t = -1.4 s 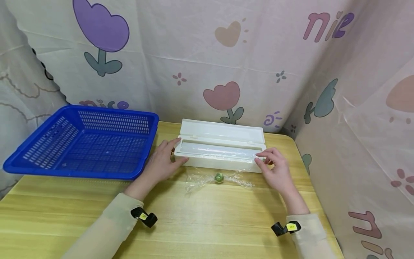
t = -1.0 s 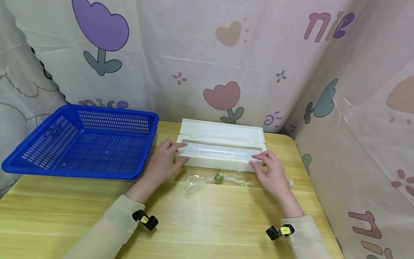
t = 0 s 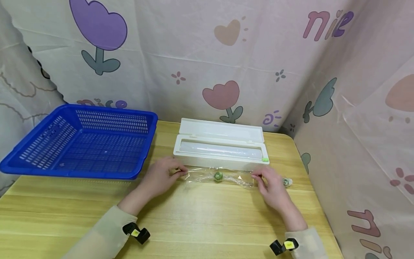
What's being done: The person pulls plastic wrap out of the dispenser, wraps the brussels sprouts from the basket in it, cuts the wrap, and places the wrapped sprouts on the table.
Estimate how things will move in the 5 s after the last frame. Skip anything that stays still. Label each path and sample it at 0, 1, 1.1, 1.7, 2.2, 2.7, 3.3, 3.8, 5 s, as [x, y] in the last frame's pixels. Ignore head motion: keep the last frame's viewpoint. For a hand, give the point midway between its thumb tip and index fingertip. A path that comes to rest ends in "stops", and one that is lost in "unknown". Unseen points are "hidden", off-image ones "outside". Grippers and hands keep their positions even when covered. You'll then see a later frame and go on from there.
green brussels sprout: [218, 176] [218, 176] [218, 176] [218, 176] [219, 179] [217, 176] [213, 180] [213, 184] [209, 186]
clear plastic wrap sheet: [219, 176] [217, 182] [217, 182] [218, 183] [219, 179] [217, 177] [214, 179] [222, 196] [210, 178]
left hand: [181, 174] [179, 193] [180, 192] [196, 186] [215, 182] [215, 178] [210, 183] [210, 186] [205, 182]
right hand: [250, 178] [244, 195] [244, 194] [232, 182] [216, 181] [214, 178] [211, 182] [212, 185] [206, 185]

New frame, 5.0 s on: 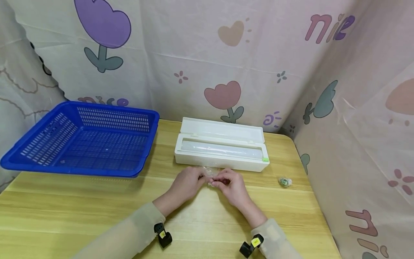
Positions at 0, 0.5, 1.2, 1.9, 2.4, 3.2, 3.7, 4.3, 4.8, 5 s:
clear plastic wrap sheet: [210, 177] [211, 175] [213, 173] [213, 177] [213, 181] [213, 177] [211, 181] [213, 183] stops

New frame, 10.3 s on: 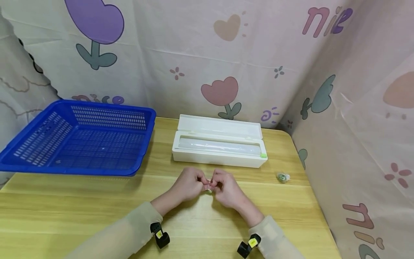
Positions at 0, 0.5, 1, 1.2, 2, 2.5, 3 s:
green brussels sprout: [209, 190] [210, 190] [209, 189] [209, 188] [213, 181] [228, 182] [268, 184]
clear plastic wrap sheet: [209, 187] [210, 187] [209, 188] [209, 188] [213, 181] [228, 182] [268, 184]
right hand: [210, 193] [212, 193] [206, 190] [204, 188] [208, 183] [221, 184] [261, 185]

